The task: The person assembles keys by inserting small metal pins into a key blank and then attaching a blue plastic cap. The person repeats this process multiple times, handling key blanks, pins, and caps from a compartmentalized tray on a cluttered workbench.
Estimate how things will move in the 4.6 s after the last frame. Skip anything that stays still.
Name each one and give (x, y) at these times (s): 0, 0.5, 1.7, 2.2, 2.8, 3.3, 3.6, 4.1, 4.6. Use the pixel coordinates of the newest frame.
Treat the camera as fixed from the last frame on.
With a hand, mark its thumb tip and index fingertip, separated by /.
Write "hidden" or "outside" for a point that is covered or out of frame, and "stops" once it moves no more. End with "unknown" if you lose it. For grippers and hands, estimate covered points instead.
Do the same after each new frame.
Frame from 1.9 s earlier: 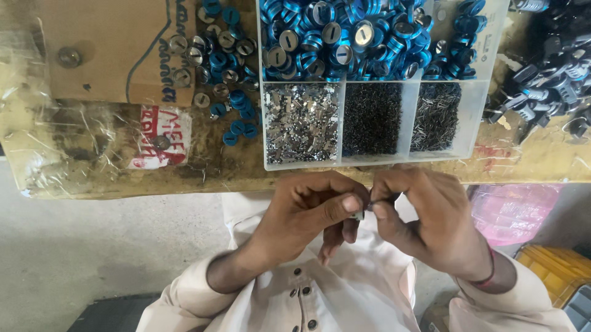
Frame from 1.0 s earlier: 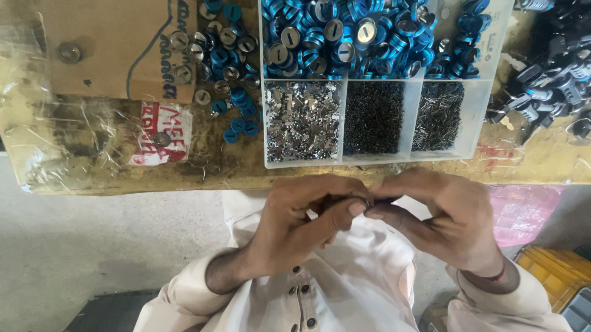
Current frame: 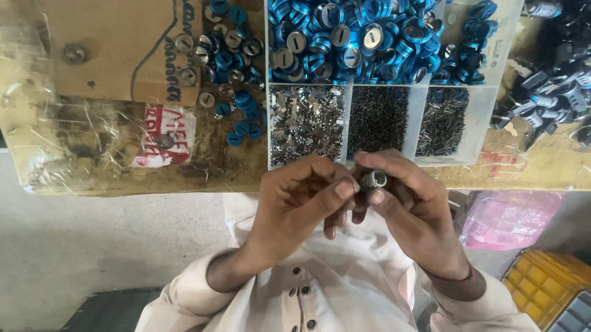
grey metal lock cylinder: (373, 181) (375, 211) (368, 187) (386, 192) (372, 184) hidden hidden hidden hidden
small metal shutter plate: (356, 187) (367, 208) hidden hidden hidden hidden hidden hidden hidden
round blue cap: hidden hidden hidden (406, 189) (370, 195) (375, 195) (373, 189) (391, 191) hidden
black-headed keys on ring: (502, 122) (502, 122) (502, 122) (502, 122) (502, 122) (502, 122) (496, 113) (444, 198) hidden
left hand: (341, 187)/(349, 185) (357, 213)/(355, 215) (366, 207)/(370, 194) (372, 212)/(382, 194) (362, 201)/(365, 194) (359, 195)/(377, 180) (356, 189)/(375, 172) (353, 188)/(388, 173) (344, 201)/(375, 179)
right hand: (377, 193)/(365, 157) (391, 195)/(379, 188) (482, 43)/(478, 35) (421, 197)/(413, 180) (374, 206)/(383, 183) (505, 113)/(520, 97) (480, 123)/(495, 98) (457, 185)/(463, 174) (405, 205)/(405, 164)

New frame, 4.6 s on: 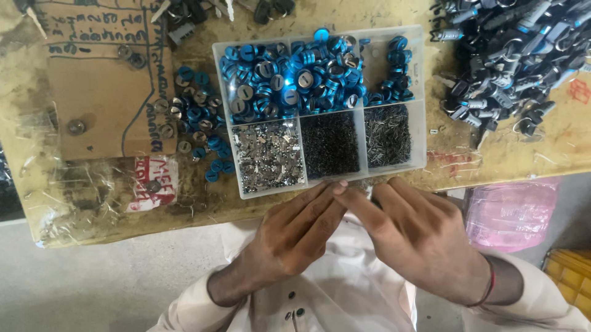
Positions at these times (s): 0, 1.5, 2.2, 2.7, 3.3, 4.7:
grey metal lock cylinder: hidden (501, 106) (356, 199) (438, 123) (430, 121) hidden
black-headed keys on ring: hidden (564, 87) (379, 192) (450, 146) (433, 144) (433, 144)
left hand: (318, 218)/(339, 194) (328, 192)/(334, 179) (359, 216)/(361, 191) (308, 193)/(308, 166) (262, 180)/(261, 171) (323, 189)/(327, 171)
right hand: (372, 213)/(353, 176) (568, 90)/(563, 91) (401, 204)/(408, 166) (433, 152)/(447, 135) (343, 170)/(324, 146) (352, 181)/(349, 176)

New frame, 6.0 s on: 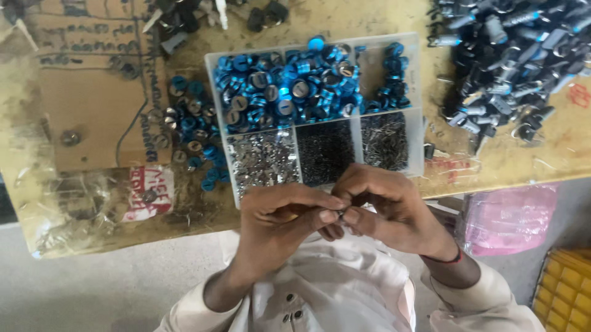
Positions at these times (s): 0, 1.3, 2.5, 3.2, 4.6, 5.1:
grey metal lock cylinder: hidden hidden hidden hidden (462, 158) (373, 227)
black-headed keys on ring: (429, 150) (429, 150) (429, 150) (429, 150) (489, 151) (393, 227)
small metal shutter plate: (338, 214) hidden (341, 197) hidden (351, 235) (366, 231)
left hand: (328, 213)/(333, 201) (324, 216)/(328, 205) (331, 199)/(340, 188) (340, 213)/(345, 203) (341, 234)/(348, 226) (357, 229)/(369, 218)
right hand: (348, 215)/(341, 208) (366, 182)/(369, 172) (353, 197)/(361, 189) (351, 209)/(362, 194) (486, 145)/(473, 145) (379, 223)/(384, 206)

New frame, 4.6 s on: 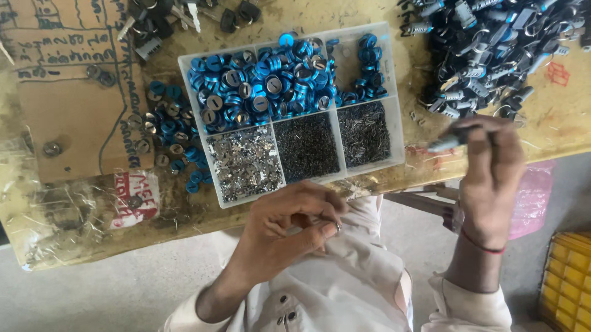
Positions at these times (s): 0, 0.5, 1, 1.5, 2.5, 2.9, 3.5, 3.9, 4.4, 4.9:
grey metal lock cylinder: (443, 144) (360, 216) (353, 200) (347, 214) (354, 199) (349, 195) (337, 217) (335, 215) (321, 188) (339, 193)
black-headed keys on ring: (469, 134) (377, 216) (377, 197) (362, 213) (411, 131) stops
small metal shutter plate: (338, 228) (354, 222) (349, 221) (344, 220) (325, 205) (335, 211) hidden hidden hidden hidden
left hand: (328, 227)/(335, 218) (345, 222)/(356, 210) (335, 213)/(344, 201) (330, 221)/(339, 208) (314, 211)/(323, 199) (323, 216)/(332, 210) (327, 220)/(327, 219) (328, 216)/(325, 215) (315, 205)/(316, 190) (330, 208)/(329, 199)
right hand: (467, 130)/(455, 130) (367, 214)/(369, 196) (367, 213)/(366, 184) (372, 216)/(359, 200) (363, 199)/(354, 177) (354, 212)/(345, 185) (350, 213)/(341, 204) (356, 214)/(340, 199) (367, 167)/(351, 149) (383, 48)/(396, 37)

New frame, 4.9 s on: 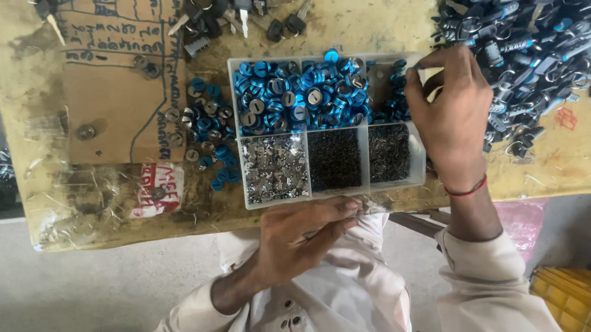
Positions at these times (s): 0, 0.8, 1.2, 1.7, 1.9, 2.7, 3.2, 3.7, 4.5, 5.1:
black-headed keys on ring: (433, 157) (433, 157) (433, 157) (468, 162) (409, 215) (347, 229) hidden hidden hidden hidden
round blue cap: hidden (350, 215) (354, 224) (350, 213) (362, 212) hidden hidden hidden hidden hidden
grey metal lock cylinder: hidden hidden hidden hidden hidden hidden hidden (458, 51) (352, 210) (324, 223)
black-headed keys on ring: hidden hidden hidden hidden hidden hidden hidden (478, 60) (385, 215) (478, 221)
round blue cap: hidden hidden hidden hidden hidden hidden hidden hidden (365, 210) (335, 225)
left hand: (346, 222)/(346, 212) (347, 233)/(349, 214) (337, 217)/(349, 203) (334, 217)/(343, 195) (341, 211)/(354, 191) (326, 243)/(336, 231) (316, 194)/(310, 154) (322, 192)/(327, 171) (351, 222)/(362, 201) (326, 228)/(337, 215)
right hand: (411, 75)/(425, 67) (361, 217)/(367, 196) (425, 194)/(415, 169) (448, 147)/(460, 141) (422, 210)/(419, 192) (357, 235)/(354, 191) (573, 54)/outside (465, 69)/(478, 57) (387, 217)/(383, 199) (433, 235)/(432, 198)

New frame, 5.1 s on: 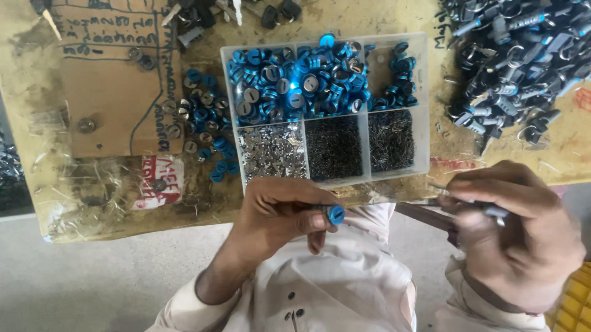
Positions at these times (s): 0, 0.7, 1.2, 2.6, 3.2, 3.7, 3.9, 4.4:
grey metal lock cylinder: (325, 213) (320, 212) (312, 200) hidden hidden (254, 139) (264, 142) (244, 164)
black-headed keys on ring: (485, 208) hidden hidden hidden hidden hidden (307, 153) (266, 101)
round blue cap: (336, 215) (333, 214) (321, 200) hidden hidden (260, 137) (271, 140) hidden
left hand: (326, 218)/(338, 204) (323, 221)/(334, 199) (317, 208)/(329, 192) (254, 157)/(257, 141) (243, 156)/(249, 140) (249, 148)/(260, 130) (250, 151)/(265, 132) (225, 171)/(254, 153)
right hand: (438, 224)/(436, 186) (382, 237)/(355, 203) (359, 232)/(340, 198) (279, 190)/(264, 142) (268, 174)/(249, 137) (276, 161)/(269, 123) (279, 149)/(280, 122) (242, 100)/(231, 76)

